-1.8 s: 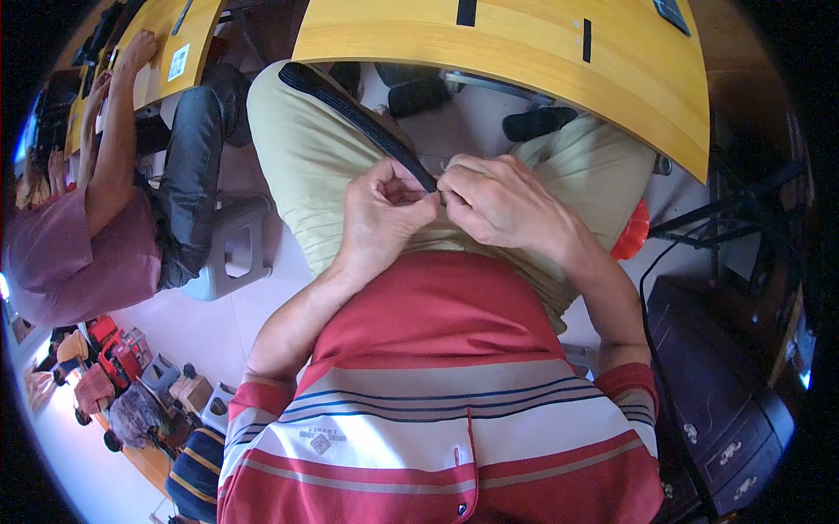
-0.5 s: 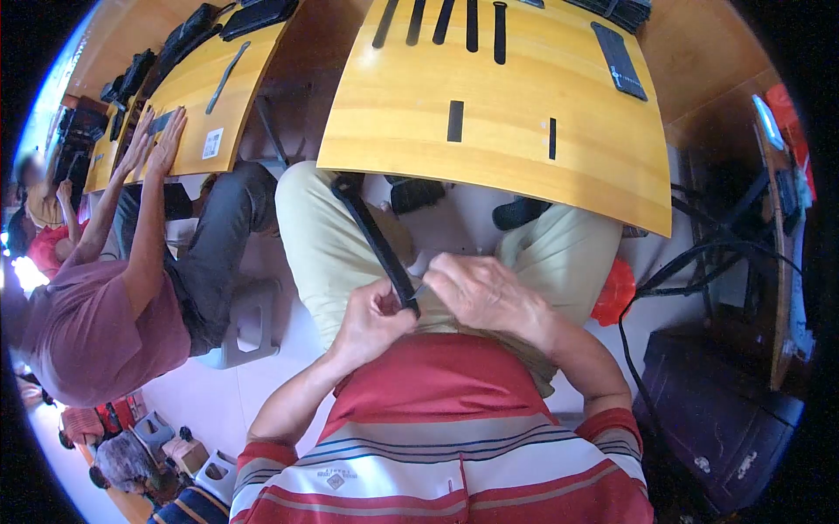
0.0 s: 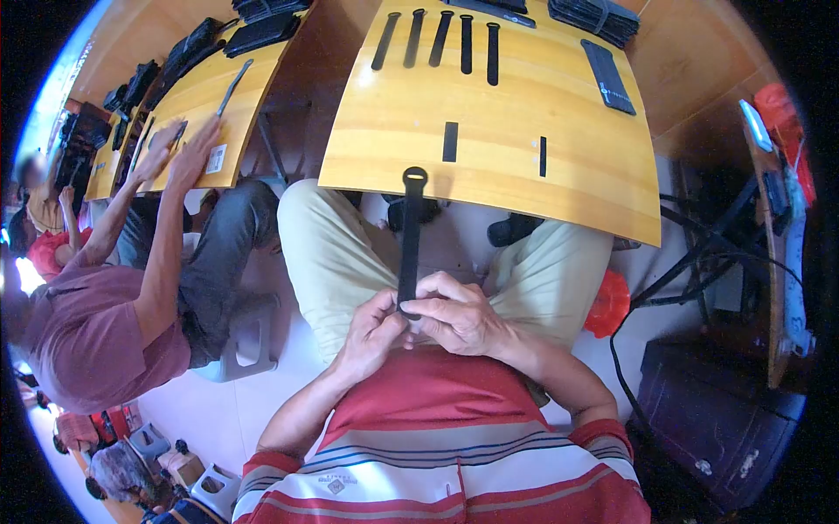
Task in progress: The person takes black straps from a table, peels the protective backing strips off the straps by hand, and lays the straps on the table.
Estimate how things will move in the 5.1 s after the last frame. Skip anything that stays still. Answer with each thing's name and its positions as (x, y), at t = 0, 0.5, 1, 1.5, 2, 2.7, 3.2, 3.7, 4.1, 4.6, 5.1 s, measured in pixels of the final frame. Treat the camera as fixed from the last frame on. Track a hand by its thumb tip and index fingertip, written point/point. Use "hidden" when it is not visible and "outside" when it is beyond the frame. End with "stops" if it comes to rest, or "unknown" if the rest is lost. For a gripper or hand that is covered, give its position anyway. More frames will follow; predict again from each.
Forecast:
stack of black straps: (410, 244) (396, 239) (427, 248) (404, 272) (402, 263) (410, 245) (410, 229) (428, 198) (412, 223) (402, 249) (403, 248)
black strap: hidden hidden (427, 265) (617, 49) (538, 59) (529, 54) (526, 48) (528, 53) (528, 53) hidden hidden
left hand: (403, 313)/(413, 310) (408, 309)/(415, 298) (409, 323)/(412, 314) (385, 333)/(385, 334) (386, 323)/(386, 324) (395, 304)/(396, 305) (400, 291)/(401, 291) (411, 268)/(419, 256) (410, 293)/(436, 273) (404, 313)/(426, 280) (406, 310)/(427, 271)
right hand: (418, 321)/(411, 305) (414, 313)/(417, 305) (449, 238)/(445, 228) (627, 44)/(624, 42) (534, 91)/(536, 87) (523, 91)/(530, 82) (525, 84)/(532, 77) (439, 239)/(439, 216) (429, 251)/(423, 225) (421, 256)/(407, 232) (421, 253)/(406, 230)

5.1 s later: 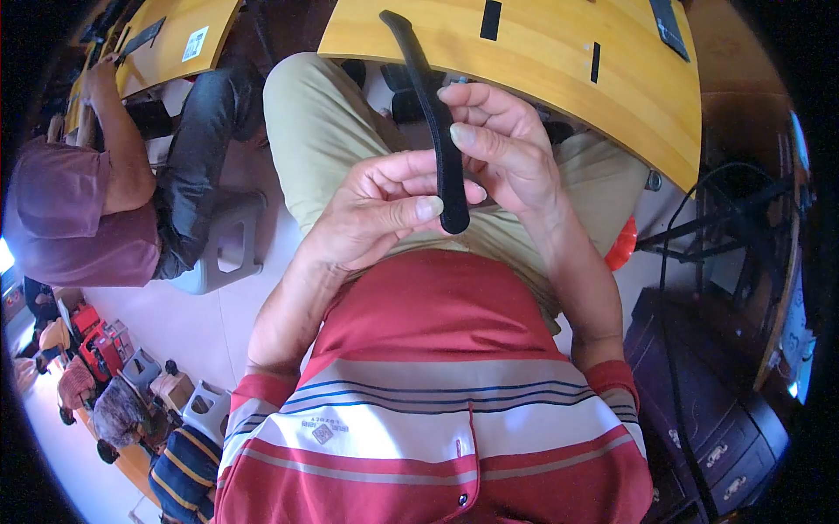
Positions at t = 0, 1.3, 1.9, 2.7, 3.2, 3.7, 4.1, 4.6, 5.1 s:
stack of black straps: (438, 118) (427, 121) (413, 118) (372, 113) (371, 113) (380, 122) (389, 132) (388, 109) (424, 136)
left hand: (436, 201)/(463, 154) (449, 203)/(453, 158) (450, 204)/(449, 189) (438, 181)/(427, 163) (437, 184)/(427, 171) (433, 191)/(426, 181) (427, 209)/(429, 197) (419, 193)/(410, 175) (421, 237)/(422, 209)
right hand: (462, 128)/(442, 97) (451, 134)/(434, 104) (444, 138)/(429, 110) (461, 184)/(448, 163) (457, 179)/(450, 170) (452, 192)/(458, 187) (449, 215)/(454, 208) (441, 205)/(438, 189) (457, 230)/(449, 223)

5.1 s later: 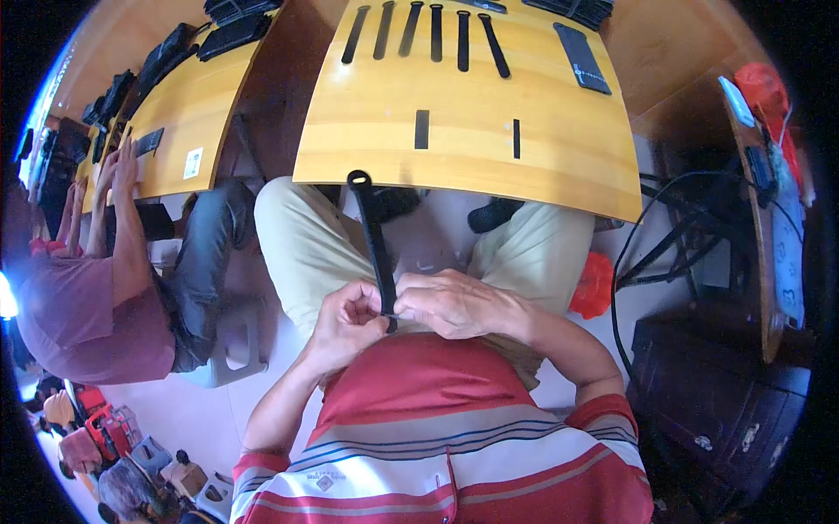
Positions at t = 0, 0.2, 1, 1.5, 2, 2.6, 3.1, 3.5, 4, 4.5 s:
stack of black straps: (376, 246) (375, 240) (427, 281) (392, 265) (394, 252) (401, 249) (407, 240) (415, 217) (412, 209) (388, 227)
black strap: hidden hidden (543, 81) (576, 41) (544, 59) (526, 52) (525, 54) (530, 65) stops
left hand: (387, 325)/(384, 303) (387, 317)/(389, 295) (392, 350)/(403, 344) (385, 340)/(393, 332) (389, 326)/(396, 321) (394, 318)/(402, 311) (399, 312)/(405, 305) (408, 297)/(417, 287) (405, 296)/(400, 284) (396, 318)/(395, 306)
right hand: (411, 315)/(404, 311) (405, 308)/(400, 301) (652, 56)/(633, 51) (605, 42)/(602, 32) (570, 65)/(569, 58) (534, 79)/(535, 75) (532, 81)/(536, 73) (481, 167)/(483, 148) (422, 257)/(415, 220) (410, 266)/(397, 221)

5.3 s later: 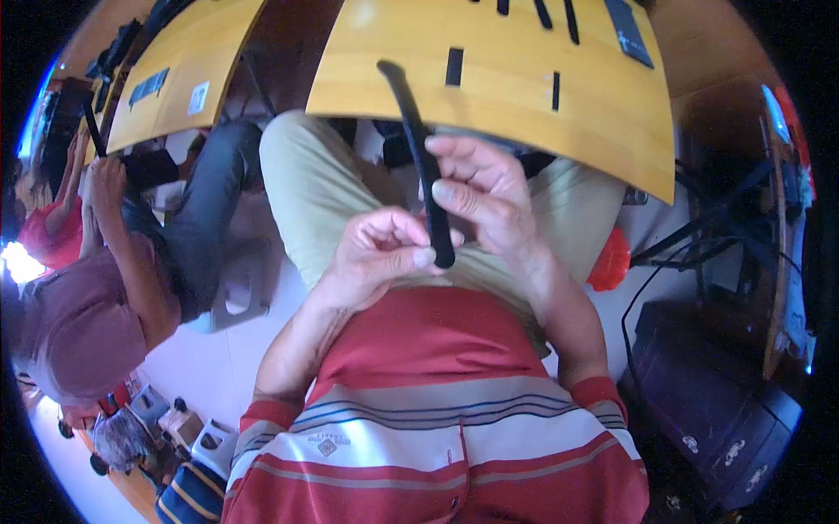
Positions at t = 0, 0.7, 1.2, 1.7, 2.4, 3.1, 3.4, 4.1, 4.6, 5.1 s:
stack of black straps: (423, 160) (418, 158) (415, 157) (412, 161) (394, 159) (360, 166) (357, 164) (359, 176) (366, 168) (364, 172)
left hand: (426, 254)/(424, 244) (417, 240)/(417, 229) (420, 242)/(417, 231) (424, 245)/(422, 231) (426, 246)/(419, 234) (418, 236)/(413, 223) (422, 238)/(416, 227) (421, 242)/(417, 235) (422, 243)/(417, 232) (414, 241)/(412, 230)
right hand: (440, 186)/(429, 147) (435, 172)/(419, 134) (431, 176)/(418, 138) (428, 182)/(417, 142) (419, 186)/(411, 152) (440, 230)/(434, 218) (443, 235)/(436, 222) (437, 237)/(440, 232) (435, 245)/(437, 227) (440, 231)/(440, 228)

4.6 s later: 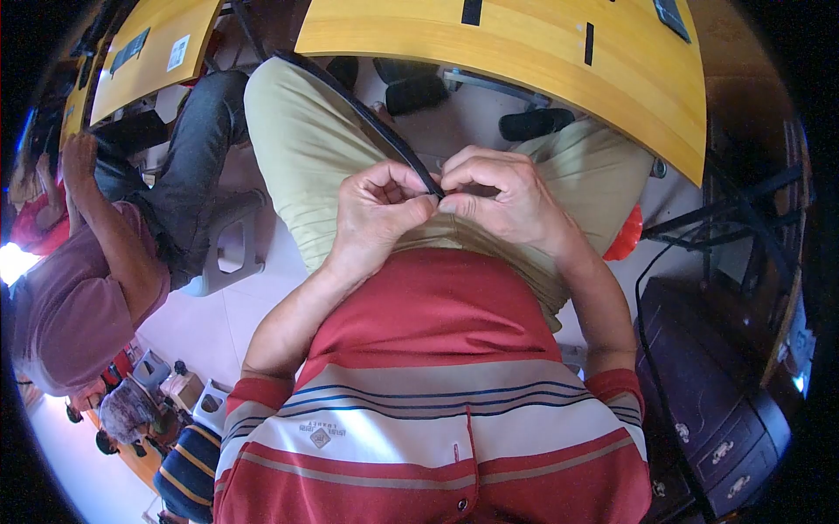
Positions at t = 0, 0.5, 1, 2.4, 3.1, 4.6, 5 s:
stack of black straps: (366, 113) (363, 118) (415, 106) (375, 147) (303, 132) (356, 76) (369, 77)
black strap: hidden hidden hidden outside outside (337, 10) (337, 10)
left hand: (431, 204)/(426, 190) (422, 201)/(420, 188) (422, 211)/(431, 196) (368, 248)/(372, 247) (326, 223)/(325, 219) (362, 210)/(392, 168) (368, 199)/(401, 161)
right hand: (447, 207)/(451, 185) (454, 192)/(455, 188) (443, 212)/(446, 203) unknown

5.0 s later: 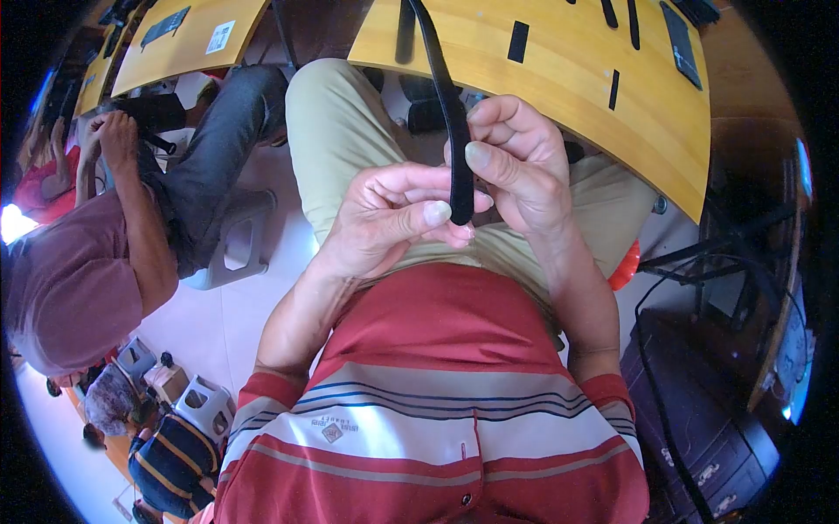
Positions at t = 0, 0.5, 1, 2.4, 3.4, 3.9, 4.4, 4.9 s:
stack of black straps: (448, 100) (454, 96) (453, 97) (454, 105) (458, 99) (459, 98) (458, 98) (473, 92)
left hand: (435, 207)/(462, 177) (444, 200)/(466, 176) (453, 207)/(456, 192) (455, 217)/(460, 200) (459, 214)/(461, 198) (463, 218)/(471, 201) (462, 216)/(473, 202) (469, 210)/(469, 185)
right hand: (477, 148)/(474, 115) (483, 149)/(477, 116) (482, 151)/(478, 118) (481, 161)/(480, 131) (484, 152)/(487, 127) (484, 156)/(487, 128) (486, 153)/(489, 129) (495, 151)/(500, 129)

